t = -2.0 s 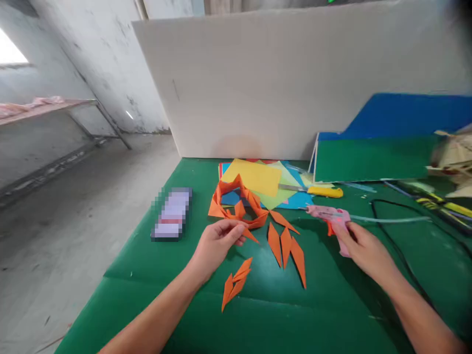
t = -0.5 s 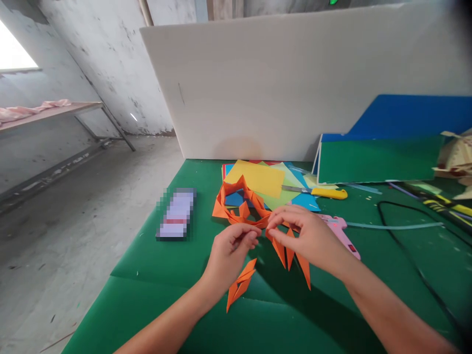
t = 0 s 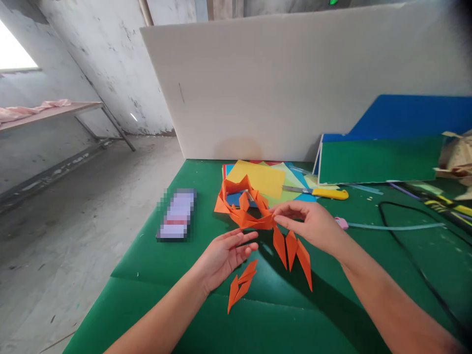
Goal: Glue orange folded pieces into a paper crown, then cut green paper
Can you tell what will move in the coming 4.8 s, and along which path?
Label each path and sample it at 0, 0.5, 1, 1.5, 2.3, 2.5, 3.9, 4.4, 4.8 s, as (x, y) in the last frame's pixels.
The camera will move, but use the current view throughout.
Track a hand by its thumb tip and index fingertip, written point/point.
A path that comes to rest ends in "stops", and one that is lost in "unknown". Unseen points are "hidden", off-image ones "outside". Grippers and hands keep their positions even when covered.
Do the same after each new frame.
small orange folded paper piece: (272, 215) (276, 222) (268, 214) (266, 213) (266, 213) (266, 213) (266, 211) (258, 221) (257, 221)
right hand: (274, 218)/(272, 217) (281, 213)/(279, 214) (273, 213)/(273, 213) (269, 217)/(272, 223) (269, 220)/(270, 224) (269, 221)/(270, 225) (265, 221)/(262, 223) (260, 236)/(255, 211) (262, 233)/(256, 209)

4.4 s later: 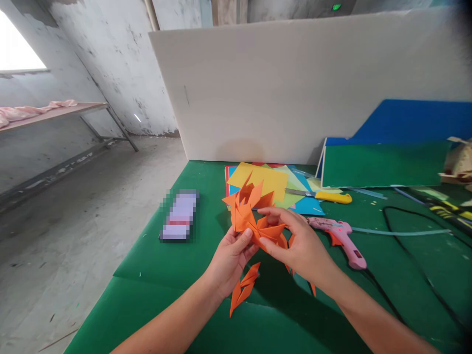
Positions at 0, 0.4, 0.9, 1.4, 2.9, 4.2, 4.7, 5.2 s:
orange paper crown: (254, 214) (256, 214) (260, 213) (257, 208) (268, 205) stops
large orange folded paper piece: (285, 254) (285, 254) (285, 254) (285, 254) (288, 248) (284, 241) (289, 243) (289, 243)
left hand: (253, 229)/(250, 223) (253, 229)/(253, 226) (255, 232)/(256, 232) (245, 223)/(247, 221) (285, 272)/(291, 251) (284, 235)/(274, 225) (284, 232)/(274, 227) (285, 233)/(275, 229)
right hand: (265, 238)/(259, 213) (267, 235)/(261, 211) (267, 233)/(264, 208) (273, 231)/(264, 206) (342, 243)/(344, 239) (333, 251)/(335, 240) (327, 249)/(342, 254) (332, 249)/(346, 256)

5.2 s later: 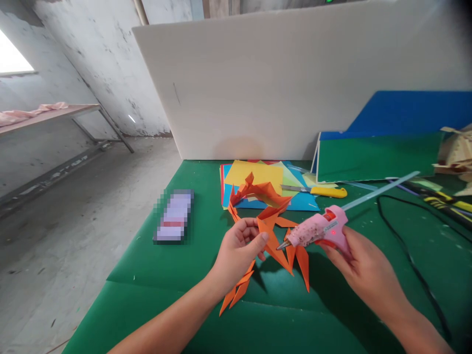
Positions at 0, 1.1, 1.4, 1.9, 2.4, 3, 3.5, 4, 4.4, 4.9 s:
pink hot glue gun: (324, 227) (329, 230) (331, 230) (332, 229) (330, 217) (331, 223) stops
large orange folded paper piece: (273, 243) (265, 236) (262, 233) (259, 230) (256, 223) (255, 229) (269, 250) (256, 241) (262, 220) (263, 218)
left hand: (273, 232)/(265, 227) (263, 222)/(256, 220) (260, 221)/(253, 219) (258, 218)/(251, 216) (253, 216)/(249, 212) (253, 220)/(249, 217) (269, 249)/(262, 243) (258, 239)/(253, 233) (233, 230)/(231, 239) (237, 230)/(237, 224)
right hand: (323, 245)/(337, 252) (327, 245)/(340, 253) (329, 245)/(342, 254) (324, 247)/(341, 252) (336, 230)/(336, 235) (335, 229)/(339, 231) (287, 234)/(276, 229) (262, 231)/(257, 233) (268, 211)/(268, 210) (269, 207)/(269, 206)

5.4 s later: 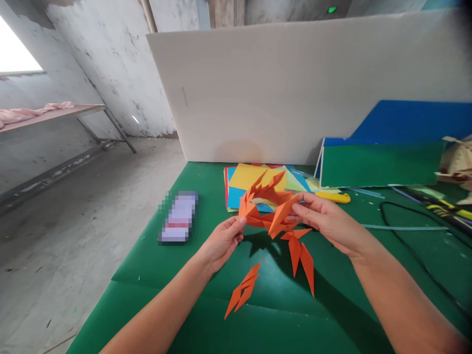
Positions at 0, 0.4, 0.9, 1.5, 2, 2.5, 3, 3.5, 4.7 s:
orange paper crown: (264, 205) (261, 209) (259, 213) stops
large orange folded paper piece: (281, 216) (282, 216) (296, 198) (283, 209) (280, 211) (279, 211) (277, 212) (279, 213) (280, 214)
left hand: (246, 217)/(247, 220) (248, 220)/(252, 213) (256, 227)/(255, 218) (258, 228)/(254, 219) (259, 228)/(255, 219) (259, 226)/(255, 218) (259, 226)/(255, 216) (260, 227)/(256, 219) (262, 229)/(259, 219)
right hand: (290, 204)/(286, 205) (291, 205)/(285, 208) (308, 192)/(306, 195) (288, 206)/(292, 211) (286, 208)/(293, 217) (285, 209)/(291, 217) (284, 210)/(288, 214) (271, 222)/(269, 211) (272, 222)/(266, 210)

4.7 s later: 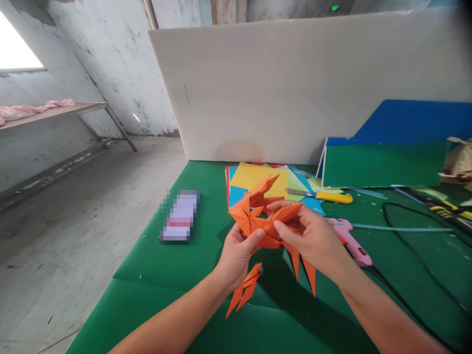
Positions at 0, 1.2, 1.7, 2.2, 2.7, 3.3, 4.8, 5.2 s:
large orange folded paper piece: (284, 214) (280, 214) (281, 215) (282, 215) (282, 216) (281, 219) (256, 189) (259, 186)
left hand: (264, 229)/(261, 219) (263, 229)/(258, 213) (265, 229)/(258, 214) (265, 230)/(258, 216) (267, 230)/(258, 214) (265, 230)/(258, 214) (250, 216)/(244, 212) (240, 211)/(241, 213)
right hand: (275, 222)/(270, 210) (273, 224)/(272, 211) (273, 224)/(273, 208) (274, 224)/(270, 219) (273, 226)/(270, 223) (268, 228)/(263, 219) (352, 241)/(355, 237) (345, 244)/(347, 238)

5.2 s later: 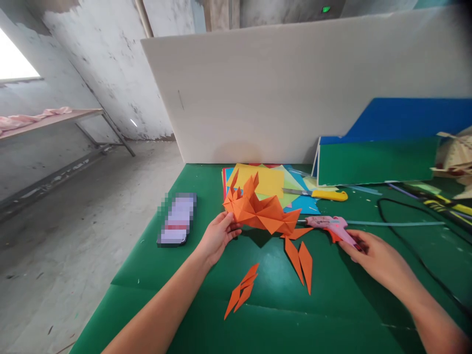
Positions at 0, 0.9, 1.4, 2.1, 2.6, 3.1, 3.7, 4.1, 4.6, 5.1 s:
pink hot glue gun: (336, 227) (351, 219) (334, 221) (325, 224) (315, 232) (312, 234) (313, 234) (314, 234) (318, 234) (320, 233)
large orange folded paper piece: (250, 188) (264, 180) (261, 185) stops
small orange folded paper piece: (251, 272) (251, 272) (253, 268) (261, 257) (266, 252) (268, 253) (267, 252) (266, 251) (261, 248) (262, 245)
left hand: (235, 213)/(235, 214) (235, 210)/(235, 206) (261, 271)/(264, 262) (263, 254)/(255, 250) (266, 246)/(259, 246) (267, 248)/(263, 248) (265, 246)/(261, 246) (265, 245)/(261, 245) (262, 242)/(258, 243) (258, 240)/(255, 241)
right hand: (339, 242)/(341, 236) (357, 235)/(350, 230) (339, 240)/(335, 227) (324, 241)/(326, 231) (309, 248)/(322, 238) (311, 251)/(322, 239) (315, 251)/(322, 241) (318, 250)/(324, 242) (320, 250)/(328, 242) (319, 250)/(331, 242)

